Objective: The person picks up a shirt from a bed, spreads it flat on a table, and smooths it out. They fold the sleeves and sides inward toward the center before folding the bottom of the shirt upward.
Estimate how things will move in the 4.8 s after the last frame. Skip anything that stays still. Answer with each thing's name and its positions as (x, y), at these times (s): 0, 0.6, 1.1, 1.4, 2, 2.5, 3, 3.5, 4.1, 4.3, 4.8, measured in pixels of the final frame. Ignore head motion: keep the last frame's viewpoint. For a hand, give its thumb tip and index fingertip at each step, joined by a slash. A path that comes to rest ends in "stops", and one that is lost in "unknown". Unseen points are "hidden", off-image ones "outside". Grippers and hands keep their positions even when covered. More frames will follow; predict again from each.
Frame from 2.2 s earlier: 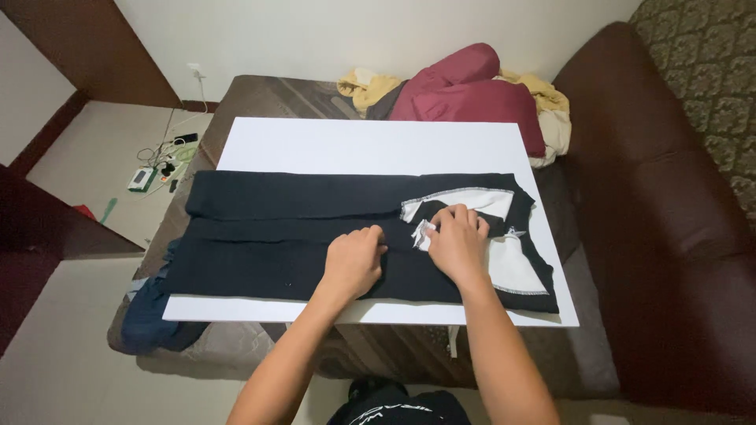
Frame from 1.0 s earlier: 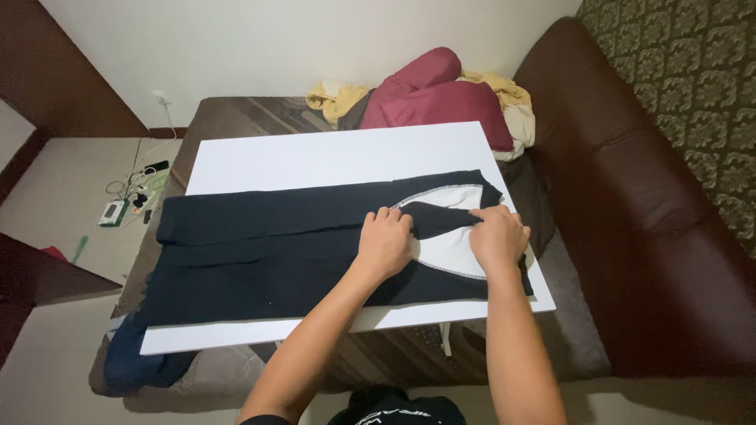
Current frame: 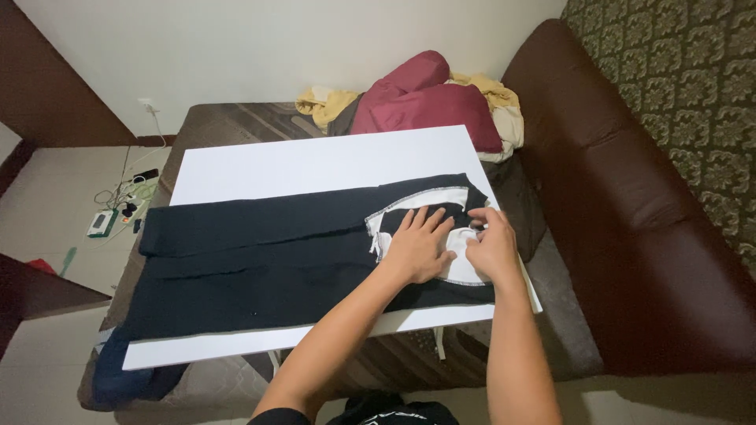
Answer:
black shirt with white panels: (325, 257) (326, 257) (326, 256) (322, 255) (325, 261) (326, 253) (332, 263) (323, 260) (311, 260) (306, 254) (296, 258)
left hand: (453, 255)/(449, 219) (440, 257)/(434, 219) (394, 249)/(383, 216) (403, 259)/(405, 224) (401, 258)/(394, 225) (375, 265)/(366, 235) (296, 277)/(281, 277) (212, 280)/(199, 277) (192, 276)/(181, 258) (171, 305)/(152, 268) (155, 309)/(141, 288)
right hand: (469, 240)/(472, 213) (439, 240)/(440, 208) (436, 238)/(448, 206) (407, 248)/(412, 215) (430, 261)/(452, 226) (434, 276)/(462, 243) (342, 323)/(348, 276) (266, 333)/(279, 281) (201, 325)/(224, 274) (191, 325)/(215, 275) (156, 329)/(194, 275)

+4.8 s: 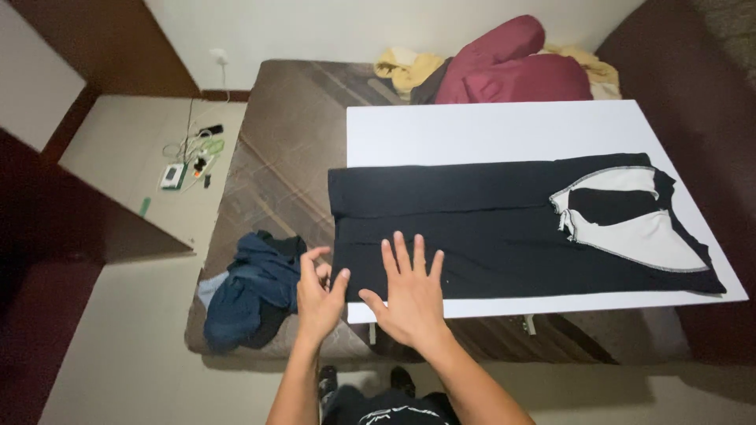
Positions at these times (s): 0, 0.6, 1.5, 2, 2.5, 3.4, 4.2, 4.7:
black shirt with white panels: (508, 228) (485, 225) (481, 233) (495, 218) (485, 220) (505, 210) (500, 202) (485, 190)
left hand: (344, 273)/(328, 251) (355, 290)/(357, 288) (417, 307)/(432, 266) (525, 264)/(545, 233) (576, 228)/(589, 203) (583, 197)/(586, 171) (492, 225)/(509, 192) (398, 253)/(426, 233)
right hand: (361, 293)/(389, 240) (422, 247)/(476, 233) (458, 273)/(513, 266) (540, 250)/(601, 248) (583, 228)/(633, 216) (583, 197)/(624, 174) (502, 221)/(538, 201) (410, 252)/(447, 237)

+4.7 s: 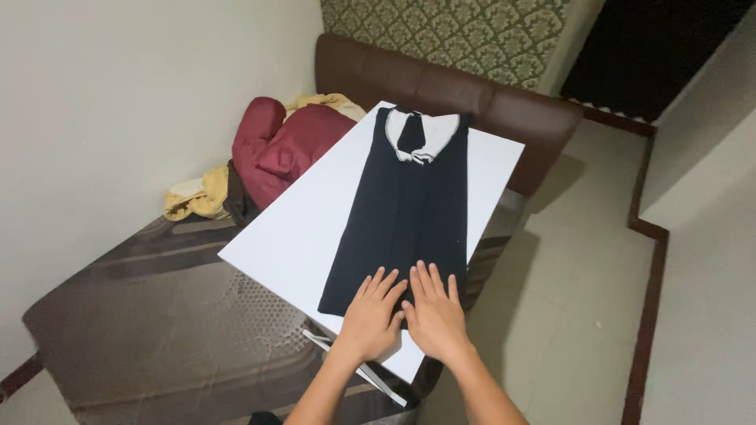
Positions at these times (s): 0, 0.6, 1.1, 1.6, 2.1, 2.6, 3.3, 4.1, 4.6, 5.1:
black shirt with white panels: (408, 218) (414, 235) (406, 232) (402, 237) (405, 226) (408, 223) (410, 231) (412, 246) (414, 244) (416, 224)
left hand: (401, 314)/(403, 281) (388, 329)/(380, 298) (381, 315)/(378, 305) (388, 325)/(393, 310) (424, 266)/(425, 248) (398, 280)/(406, 266) (318, 311)/(347, 295) (337, 327)/(342, 329) (341, 335)/(350, 338) (352, 323)/(362, 309)
right hand: (406, 304)/(415, 269) (415, 333)/(428, 303) (409, 322)/(415, 295) (402, 326)/(404, 301) (415, 304)/(428, 272) (436, 310)/(455, 286) (469, 337)/(455, 310) (478, 343)/(487, 347) (478, 349)/(460, 330) (471, 333)/(456, 304)

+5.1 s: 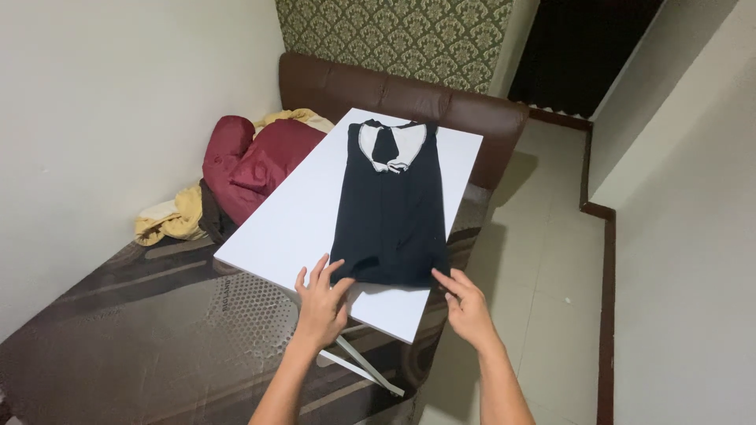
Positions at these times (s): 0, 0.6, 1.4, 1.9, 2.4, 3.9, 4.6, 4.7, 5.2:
black shirt with white panels: (391, 207) (394, 196) (396, 214) (392, 216) (391, 216) (363, 224) stops
left hand: (344, 299)/(352, 285) (360, 230)/(366, 205) (343, 273)/(330, 243) (350, 257)/(351, 235) (346, 259)/(333, 233) (325, 265)/(321, 249) (325, 270)/(301, 246) (324, 283)/(297, 259) (321, 292)/(294, 262)
right hand: (448, 296)/(433, 272) (437, 245)/(437, 210) (439, 269)/(462, 246) (439, 260)/(438, 232) (436, 262)/(446, 234) (418, 252)/(430, 237) (418, 259)/(438, 225) (423, 272)/(444, 241) (444, 266)/(445, 246)

